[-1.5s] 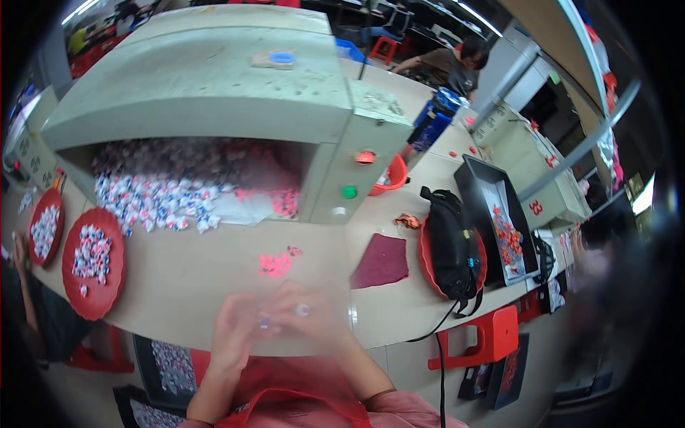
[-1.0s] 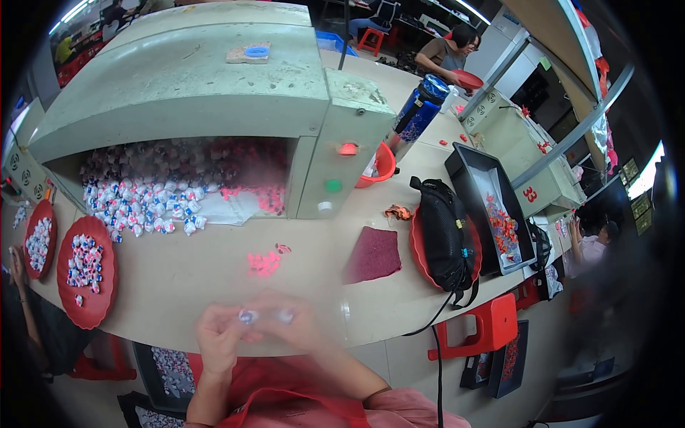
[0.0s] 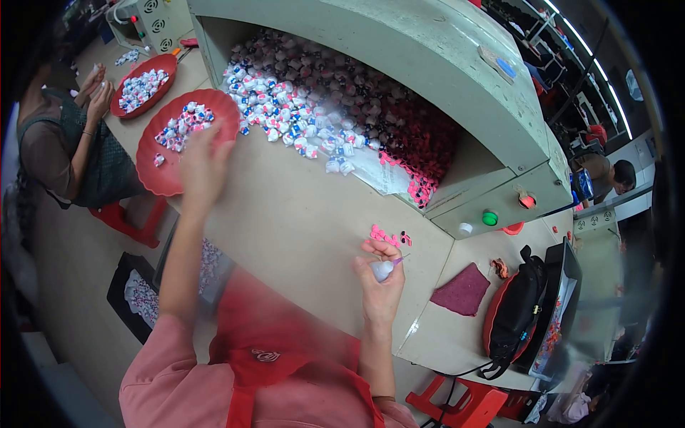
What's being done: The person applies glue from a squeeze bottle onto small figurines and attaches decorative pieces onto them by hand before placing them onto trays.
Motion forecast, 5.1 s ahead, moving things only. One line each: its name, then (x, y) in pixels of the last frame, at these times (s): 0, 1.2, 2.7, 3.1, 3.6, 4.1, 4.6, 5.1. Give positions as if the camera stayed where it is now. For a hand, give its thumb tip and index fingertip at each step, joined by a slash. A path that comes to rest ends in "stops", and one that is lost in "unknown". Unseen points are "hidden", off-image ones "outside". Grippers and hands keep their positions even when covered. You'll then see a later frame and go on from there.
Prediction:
glue squeeze bottle: (382, 270) (384, 317) hidden (386, 315) (443, 259) (431, 241) hidden hidden
small white, blue and pink figurine: hidden (340, 248) (342, 253) (340, 253) (347, 249) (324, 235) (316, 230) (314, 231)
left hand: (237, 146)/(231, 129) (337, 263)/(343, 235) (334, 266)/(342, 239) (333, 265)/(341, 239) (337, 257)/(351, 241) (316, 242)/(330, 226) (306, 237)/(324, 225) unknown
right hand: (356, 260)/(371, 244) (373, 310)/(389, 295) unknown

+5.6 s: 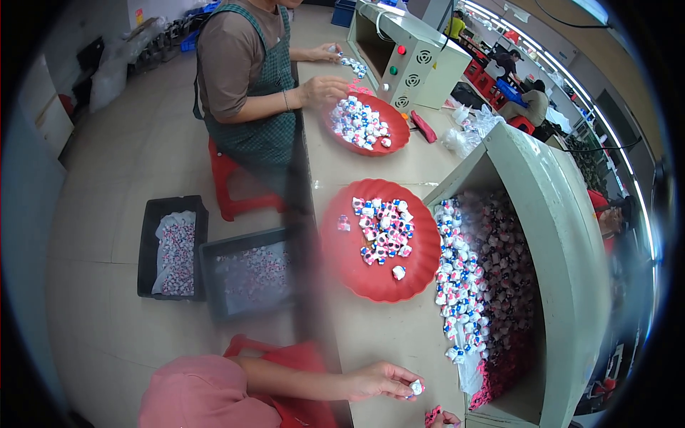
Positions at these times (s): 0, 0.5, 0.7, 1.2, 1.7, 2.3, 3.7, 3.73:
small white, blue and pink figurine: (415, 387) (435, 390) (436, 418) outside outside outside outside outside
small pink decorative piece: hidden (425, 411) (422, 420) outside outside outside hidden hidden
left hand: (410, 390)/(421, 386) (413, 398)/(430, 382) (416, 418)/(434, 406) outside/(434, 426) outside/(431, 426) outside/(425, 423) outside outside
right hand: (440, 415)/(445, 414) (429, 418)/(433, 416) (424, 426)/(428, 424) outside outside outside outside outside

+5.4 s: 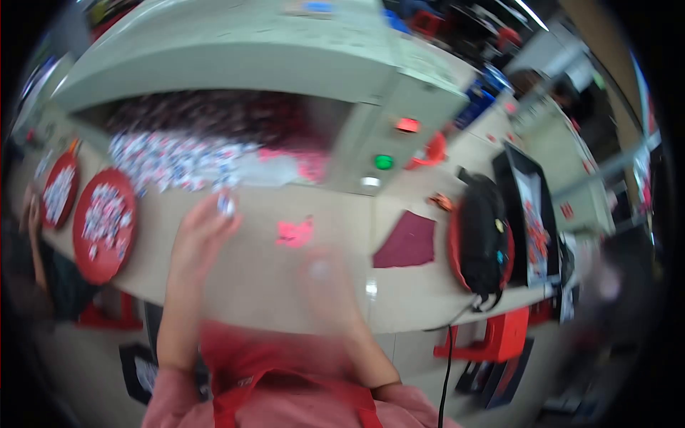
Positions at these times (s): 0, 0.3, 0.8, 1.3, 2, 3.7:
glue squeeze bottle: (319, 270) (319, 267) (327, 278) (363, 274) (333, 284) (355, 223)
small white, blue and pink figurine: (226, 204) (266, 263) (263, 254) (275, 259) (276, 259) (215, 206)
left hand: (221, 212)/(227, 191) (254, 265)/(259, 239) (254, 261)/(258, 234) (270, 266)/(270, 237) (274, 269)/(271, 240) (138, 262)/(129, 253)
right hand: (313, 274)/(321, 253) (310, 278)/(320, 253) (323, 282)/(327, 258) (360, 280)/(367, 259) (329, 292)/(339, 266) (342, 233)/(346, 217)

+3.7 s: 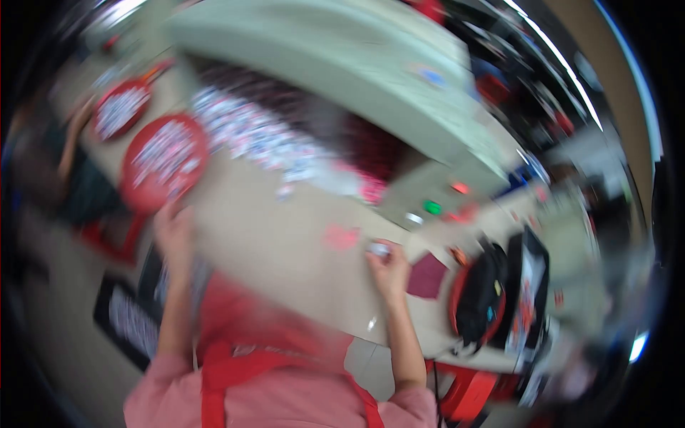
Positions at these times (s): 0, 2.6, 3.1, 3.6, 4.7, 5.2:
glue squeeze bottle: (380, 249) (363, 245) stops
right hand: (368, 254)/(376, 242) (564, 377)/(565, 372) (564, 362)/(563, 359) (574, 366)/(573, 368) (510, 324)/(511, 315) (464, 348)/(459, 343)

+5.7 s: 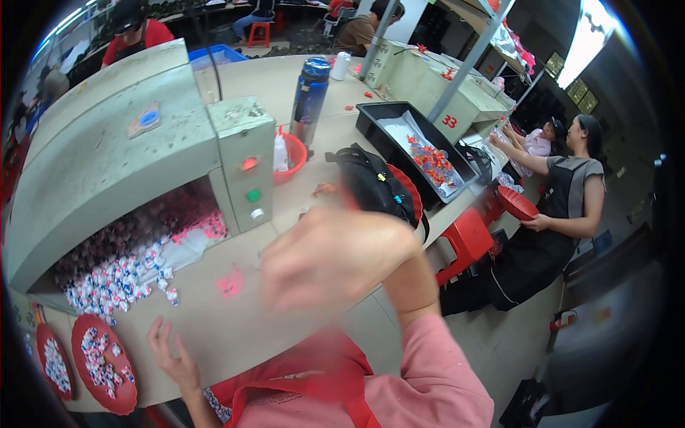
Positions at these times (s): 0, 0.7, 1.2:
glue squeeze bottle: (261, 261) (263, 260) (255, 295)
small white, blue and pink figurine: (172, 296) (173, 299) (190, 305)
left hand: (173, 338)/(165, 324) (179, 306)/(171, 296) (190, 306)/(182, 289)
right hand: (287, 308)/(288, 298) (265, 271)/(265, 244) (255, 302)/(256, 287)

